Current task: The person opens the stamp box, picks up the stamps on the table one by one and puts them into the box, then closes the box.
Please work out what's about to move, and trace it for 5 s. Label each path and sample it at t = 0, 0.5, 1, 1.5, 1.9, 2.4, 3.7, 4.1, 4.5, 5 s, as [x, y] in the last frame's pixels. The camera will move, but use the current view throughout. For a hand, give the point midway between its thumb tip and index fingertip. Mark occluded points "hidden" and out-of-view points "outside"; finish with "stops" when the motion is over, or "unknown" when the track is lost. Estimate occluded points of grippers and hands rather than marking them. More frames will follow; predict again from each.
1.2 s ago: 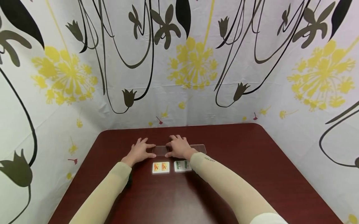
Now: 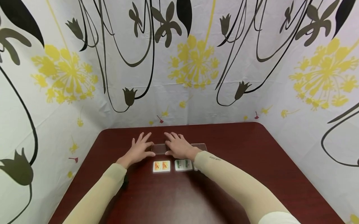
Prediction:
clear plastic box lid: [160, 149] [161, 152] [161, 157] [161, 164] stops
left hand: [158, 150] [159, 153] [159, 159] [159, 166] [159, 168] [160, 169] [160, 167] [160, 166] [160, 165] [166, 157]

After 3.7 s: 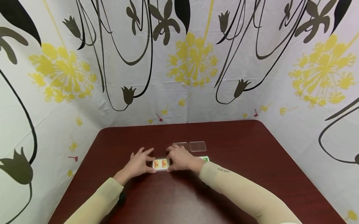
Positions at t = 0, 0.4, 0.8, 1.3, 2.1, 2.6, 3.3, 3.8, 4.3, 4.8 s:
left hand: [159, 165] [159, 164] [159, 163] [165, 155] [174, 144] [176, 144] [178, 148] stops
right hand: [170, 166] [170, 166] [170, 165] [174, 158] [184, 148] [188, 146] stops

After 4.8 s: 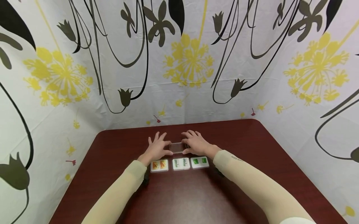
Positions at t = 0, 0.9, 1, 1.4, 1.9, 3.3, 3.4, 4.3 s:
clear plastic box lid: [178, 147] [179, 154] [180, 156] [180, 161] [181, 164] stops
left hand: [176, 148] [177, 157] [177, 158] [178, 163] stops
right hand: [185, 148] [188, 157] [188, 158] [188, 162] stops

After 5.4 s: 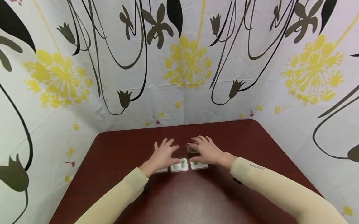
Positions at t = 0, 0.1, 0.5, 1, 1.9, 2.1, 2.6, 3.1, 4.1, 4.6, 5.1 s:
clear plastic box lid: [194, 147] [194, 147] [194, 147] [194, 147] [195, 147] [195, 147] [195, 147] [194, 146] [196, 153] [197, 158] [198, 161]
left hand: [184, 154] [185, 151] [189, 143] [192, 145] [193, 148] [193, 148] [193, 147] [194, 147] [195, 155] [196, 159] [197, 163]
right hand: [192, 154] [195, 151] [200, 146] [203, 145] [203, 147] [203, 147] [202, 147] [203, 147] [206, 155] [207, 159] [206, 162]

